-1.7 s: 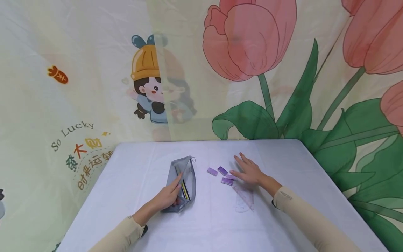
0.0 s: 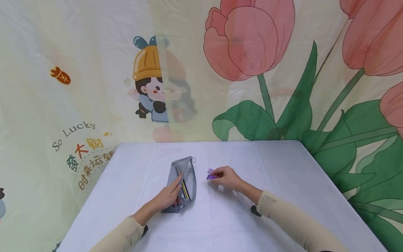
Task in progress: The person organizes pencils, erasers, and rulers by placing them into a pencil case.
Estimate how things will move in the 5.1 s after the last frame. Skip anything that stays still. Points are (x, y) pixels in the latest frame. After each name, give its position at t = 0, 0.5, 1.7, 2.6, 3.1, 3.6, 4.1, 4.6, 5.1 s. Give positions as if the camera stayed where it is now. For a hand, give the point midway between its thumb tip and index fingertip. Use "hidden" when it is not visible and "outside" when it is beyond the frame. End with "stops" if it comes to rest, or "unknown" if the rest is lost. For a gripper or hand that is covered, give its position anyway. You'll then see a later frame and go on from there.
dark purple eraser: (212, 177) (202, 181) (188, 189) stops
right hand: (208, 180) (199, 184) (186, 188) (205, 188) (224, 182) (237, 177) (246, 172) (241, 170) (236, 174)

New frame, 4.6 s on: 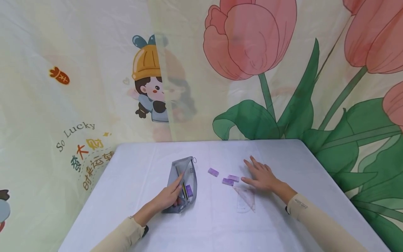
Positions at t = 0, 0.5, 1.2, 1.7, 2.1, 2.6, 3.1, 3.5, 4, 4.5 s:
light purple eraser: (234, 178) (234, 178) (234, 177) (236, 174) (233, 175) (217, 176) (202, 176) (194, 177) (191, 177) (188, 176)
right hand: (242, 170) (237, 174) (233, 179) (236, 177) (231, 177) (216, 179) (200, 179) (193, 178) (190, 179) (186, 181)

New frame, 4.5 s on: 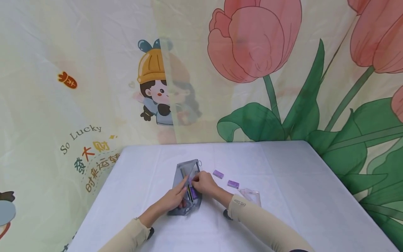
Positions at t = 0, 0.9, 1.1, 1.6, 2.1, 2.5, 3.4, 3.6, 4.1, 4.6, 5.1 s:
purple eraser: (233, 184) (233, 184) (233, 184) (233, 184) (233, 184) (233, 184) (233, 184) (233, 184) (233, 184) (231, 183) (223, 179)
right hand: (190, 184) (203, 178) (210, 177) (234, 171) (244, 172) unknown

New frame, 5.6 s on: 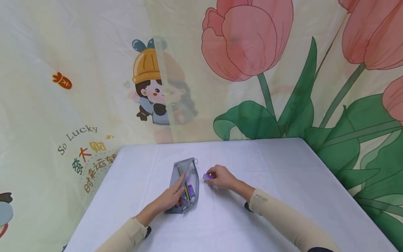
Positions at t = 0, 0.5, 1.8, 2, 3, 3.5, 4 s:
purple eraser: (208, 176) (194, 175) (191, 180) stops
right hand: (205, 180) (192, 177) (192, 179) (199, 178) (231, 167) (241, 164) (238, 166)

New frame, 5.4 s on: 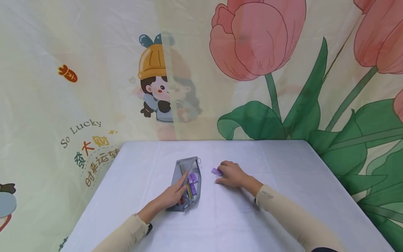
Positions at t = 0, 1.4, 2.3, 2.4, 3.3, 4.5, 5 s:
light purple eraser: (217, 172) (193, 171) stops
right hand: (215, 177) (193, 172) (193, 172) (192, 173) (208, 177) (242, 186) (244, 191)

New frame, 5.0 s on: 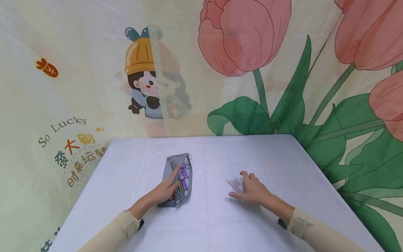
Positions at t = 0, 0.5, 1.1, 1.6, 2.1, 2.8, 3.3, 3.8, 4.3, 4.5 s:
clear plastic protractor: (237, 195) (238, 195) (235, 193) (226, 184) (211, 181) (190, 179) (182, 180) (179, 182) stops
right hand: (234, 185) (235, 188) (230, 188) (226, 171) (214, 167) (192, 172) (182, 176) (178, 179) (180, 176) (184, 176)

